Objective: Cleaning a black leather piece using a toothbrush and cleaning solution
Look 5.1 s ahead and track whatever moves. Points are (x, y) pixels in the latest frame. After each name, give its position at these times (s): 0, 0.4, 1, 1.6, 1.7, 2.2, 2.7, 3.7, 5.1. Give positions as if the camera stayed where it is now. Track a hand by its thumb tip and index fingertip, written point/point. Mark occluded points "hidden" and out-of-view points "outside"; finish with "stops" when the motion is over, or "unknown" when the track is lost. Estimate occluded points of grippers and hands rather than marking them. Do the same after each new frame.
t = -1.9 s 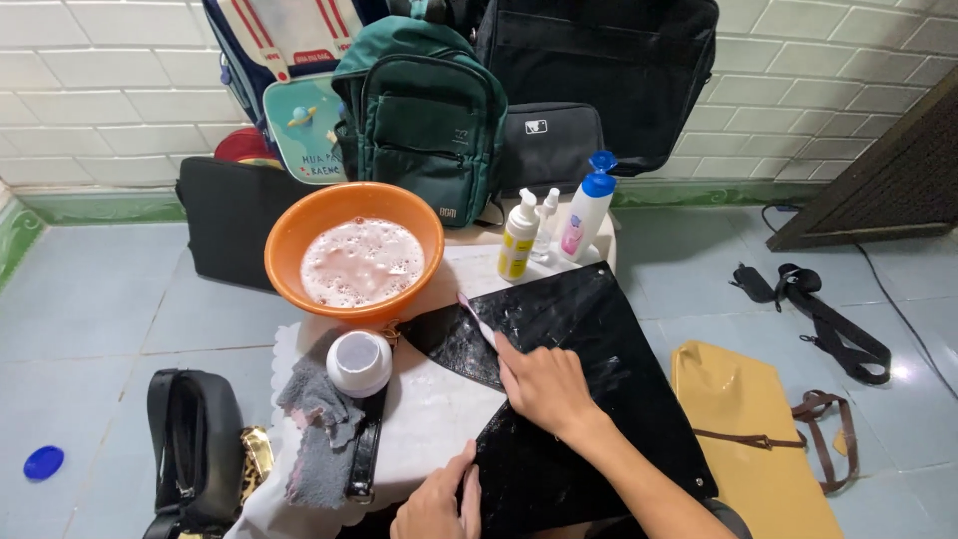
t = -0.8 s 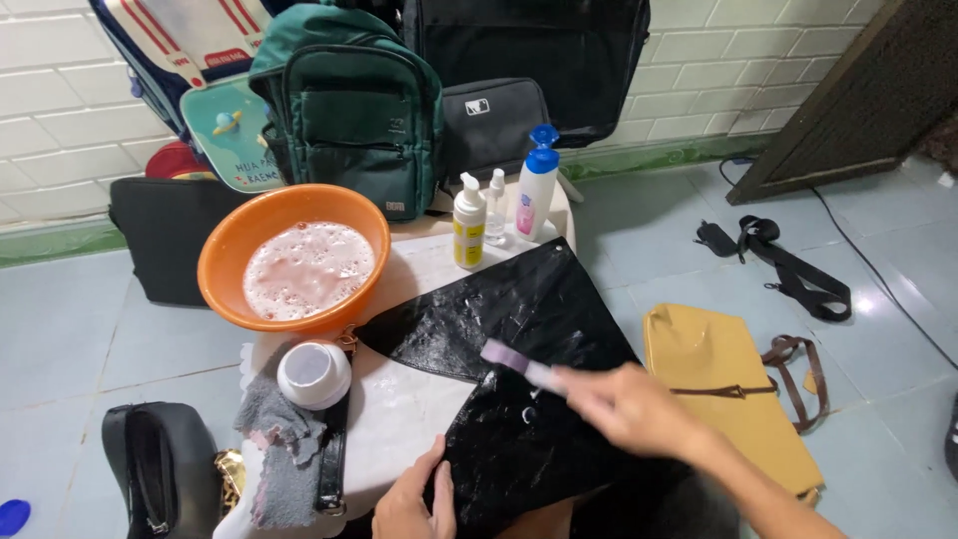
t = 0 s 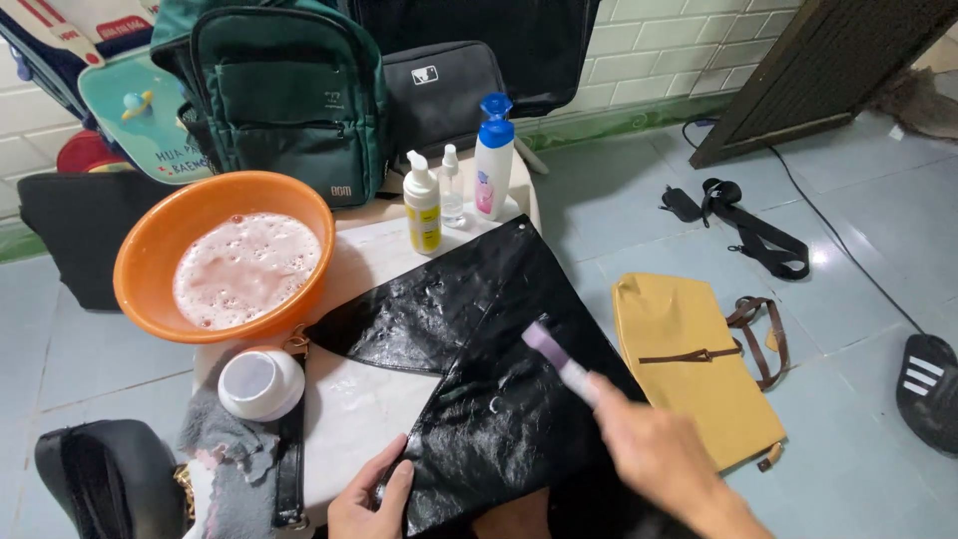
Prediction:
purple and white toothbrush: (578, 380) (534, 451) (516, 368) (508, 352) (525, 348) (548, 319) (507, 292) (450, 333) (495, 315)
left hand: (409, 476)/(406, 449) (406, 480)/(404, 448) (452, 388)/(452, 364) (443, 394)/(444, 371) (444, 393)/(445, 371) (447, 393)/(447, 372) (445, 390)/(446, 370) (437, 390)/(439, 373) (405, 393)/(396, 361)
right hand: (608, 421)/(597, 374) (580, 493)/(559, 448) (545, 409)/(537, 367) (540, 396)/(531, 349) (551, 376)/(543, 339) (567, 360)/(572, 315) (528, 318)/(526, 300) (484, 352)/(453, 330) (525, 339)/(504, 312)

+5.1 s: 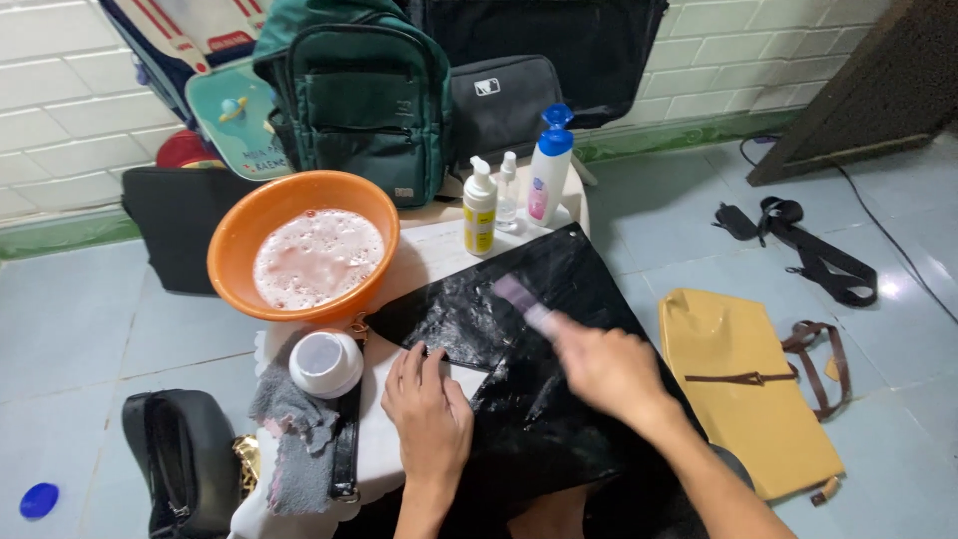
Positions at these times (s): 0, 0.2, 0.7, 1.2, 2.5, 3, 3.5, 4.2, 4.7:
purple and white toothbrush: (539, 317) (526, 368) (582, 351) (557, 429) (597, 467) (636, 522) outside outside (617, 499)
white cream jar: (326, 364) (326, 364) (326, 364) (326, 364) (338, 384) (404, 434) (443, 468) (452, 473) (421, 422)
left hand: (449, 385)/(442, 353) (451, 383)/(444, 357) (453, 384)/(452, 362) (435, 529)/(452, 503) (369, 396)/(316, 359) (426, 427)/(382, 411) (465, 457)/(423, 457) (475, 461)/(431, 460) (456, 428)/(393, 389)
right hand: (567, 342)/(548, 315) (563, 395)/(539, 373) (615, 372)/(590, 345) (606, 469)/(569, 425) (619, 511)/(597, 490) (687, 501)/(682, 532) outside outside (661, 501)/(641, 488)

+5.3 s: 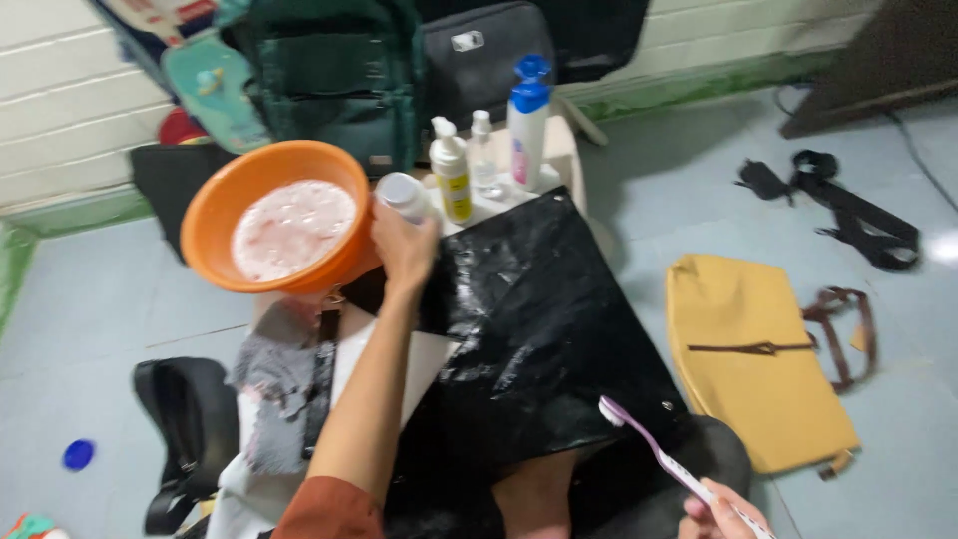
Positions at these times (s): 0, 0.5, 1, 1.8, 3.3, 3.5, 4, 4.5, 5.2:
purple and white toothbrush: (677, 470) (618, 424) (587, 467) (643, 414) (564, 413) (576, 375) (590, 356) (561, 321) (547, 292)
left hand: (430, 217)/(391, 197) (466, 358)/(435, 321) (482, 466)/(507, 460) (399, 487)/(389, 440) (412, 453)/(417, 423) (410, 455)/(412, 424) (441, 492)/(414, 415) (449, 470)/(416, 416) (447, 460)/(418, 418)
right hand: (720, 504)/(704, 485) (622, 467)/(630, 444) (601, 512)/(599, 486) (634, 472)/(645, 432) (597, 434)/(581, 408) (593, 415)/(583, 390) (617, 383)/(607, 351) (579, 352)/(580, 322) (565, 309)/(568, 288)

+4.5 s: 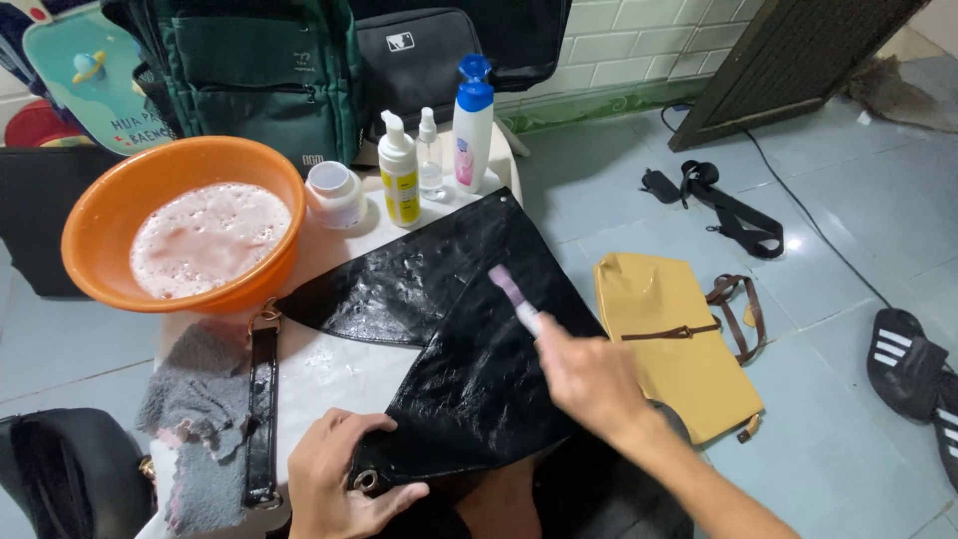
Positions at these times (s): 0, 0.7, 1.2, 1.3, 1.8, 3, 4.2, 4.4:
purple and white toothbrush: (530, 317) (511, 291) (515, 287) (535, 260) (549, 287) (458, 485) (451, 529) (532, 419)
left hand: (434, 484)/(391, 432) (429, 475)/(392, 434) (429, 471)/(395, 432) (430, 471)/(397, 433) (371, 449)/(392, 435) (364, 497)/(393, 468) (369, 492)/(396, 465) (365, 498)/(396, 460)
right hand: (551, 346)/(548, 317) (531, 306)/(531, 285) (538, 310)/(532, 283) (546, 286)/(547, 266) (565, 314)/(565, 282) (508, 508)/(479, 457) outside/(467, 515) (552, 477)/(537, 427)

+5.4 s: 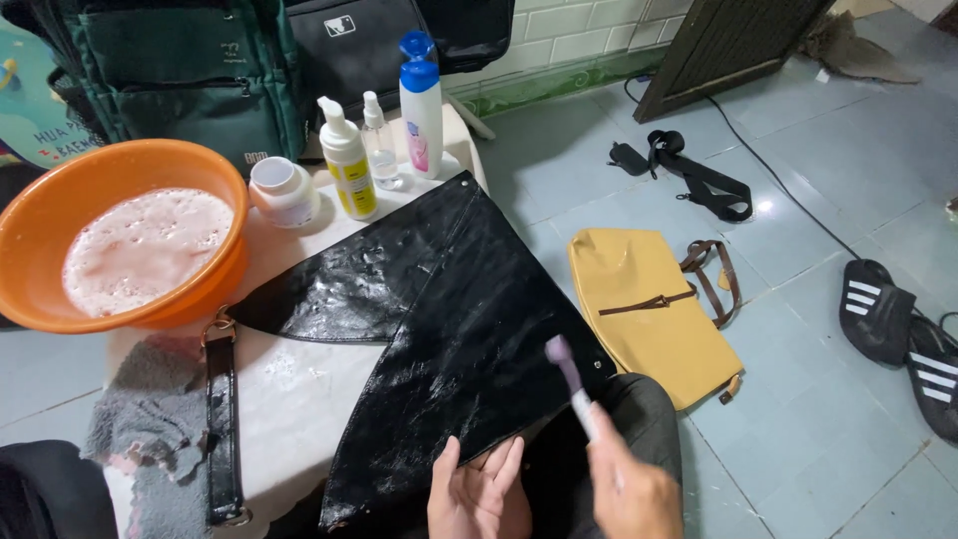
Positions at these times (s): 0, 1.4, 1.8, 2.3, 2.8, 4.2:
purple and white toothbrush: (584, 410) (533, 308) (484, 306) (478, 302) (477, 404) (474, 482)
glossy black leather piece: (449, 326) (455, 321) (460, 316) (463, 315) (470, 316) (474, 320)
left hand: (450, 444)/(483, 422) (455, 475)/(473, 460) (433, 485)/(436, 458) (420, 484)/(426, 449) (406, 486)/(429, 449) (365, 492)/(395, 450)
right hand: (595, 459)/(591, 415) (558, 351)/(536, 310) (515, 343)/(481, 298) (514, 319)/(485, 283) (528, 430)/(492, 389) (527, 494)/(500, 440)

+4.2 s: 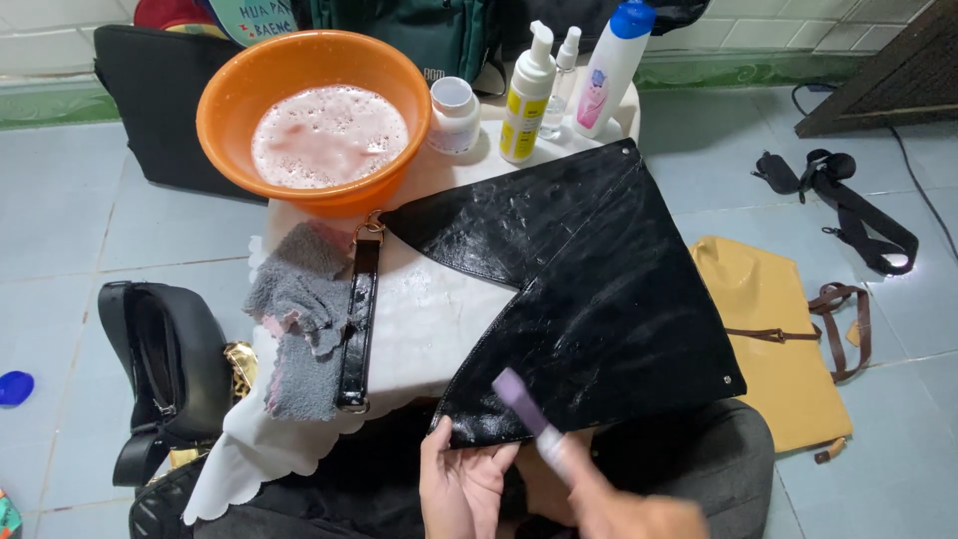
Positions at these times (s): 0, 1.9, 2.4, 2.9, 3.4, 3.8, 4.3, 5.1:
purple and white toothbrush: (552, 445) hidden hidden (558, 423) (588, 382) (564, 434) (595, 427) (657, 431)
glossy black leather piece: (584, 290) (580, 282) (576, 285) (569, 284) (571, 287) (562, 282) (568, 284) (574, 287)
left hand: (444, 423)/(475, 393) (438, 418)/(483, 382) (439, 419)/(487, 388) (436, 423)/(471, 387) (453, 423)/(479, 392) (478, 419)/(520, 399) (503, 410)/(540, 392) (525, 405)/(562, 371)

